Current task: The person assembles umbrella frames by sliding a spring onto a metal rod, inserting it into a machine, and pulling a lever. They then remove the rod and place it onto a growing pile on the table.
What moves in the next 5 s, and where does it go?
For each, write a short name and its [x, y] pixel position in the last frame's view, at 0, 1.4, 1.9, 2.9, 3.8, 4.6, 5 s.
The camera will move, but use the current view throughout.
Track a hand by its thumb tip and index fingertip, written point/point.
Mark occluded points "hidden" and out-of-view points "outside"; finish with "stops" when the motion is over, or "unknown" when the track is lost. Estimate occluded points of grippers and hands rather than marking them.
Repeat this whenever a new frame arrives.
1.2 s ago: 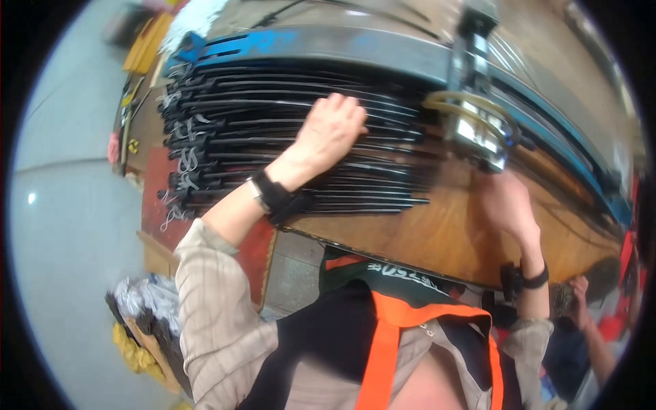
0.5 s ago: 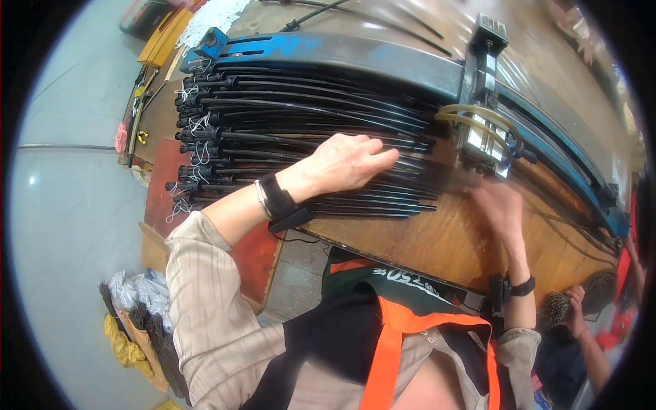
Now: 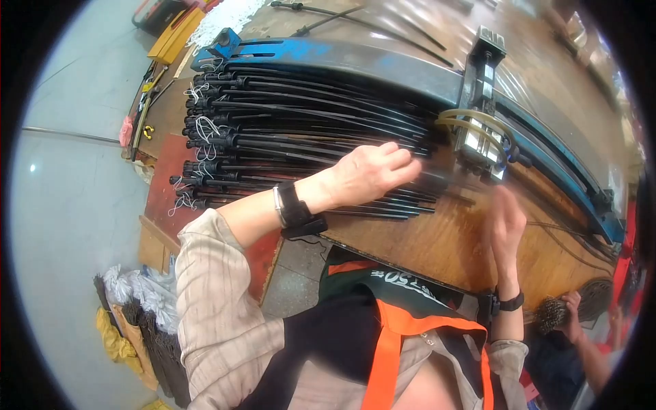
black umbrella shaft rod: [328, 155] [333, 156] [490, 87] [434, 92] [282, 39] [285, 42] [385, 43]
left hand: [397, 176]/[423, 168] [453, 207]/[452, 197] [504, 104]/[524, 106] [425, 92]/[454, 87] [297, 35]/[299, 19] [299, 40]/[303, 25] [441, 69]/[434, 62]
right hand: [496, 198]/[496, 186] [480, 216]/[485, 208] [559, 174]/[576, 169] [525, 150]/[536, 134] [462, 69]/[463, 66] [522, 101]/[517, 99] [590, 183]/[590, 181]

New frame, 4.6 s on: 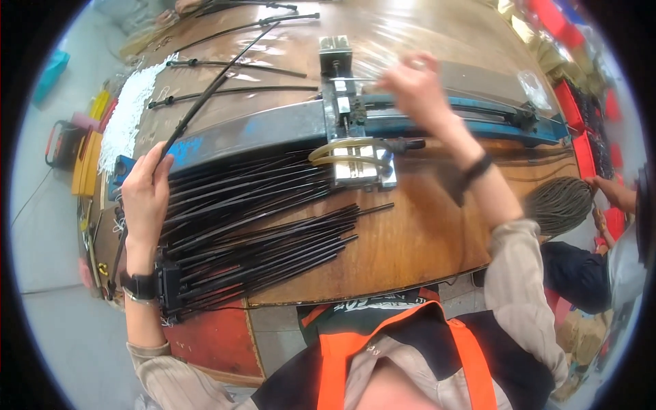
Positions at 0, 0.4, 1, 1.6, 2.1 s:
black umbrella shaft rod: [160, 157] [236, 113] [232, 120] [259, 112] [254, 99]
left hand: [165, 157]/[162, 141] [295, 105]/[287, 101] [303, 103]/[295, 105] [289, 106]/[279, 108] [281, 98]/[277, 93]
right hand: [390, 81]/[383, 83] [502, 106]/[502, 104] [497, 108]/[498, 102] [426, 153]/[426, 140] [404, 164]/[404, 151]

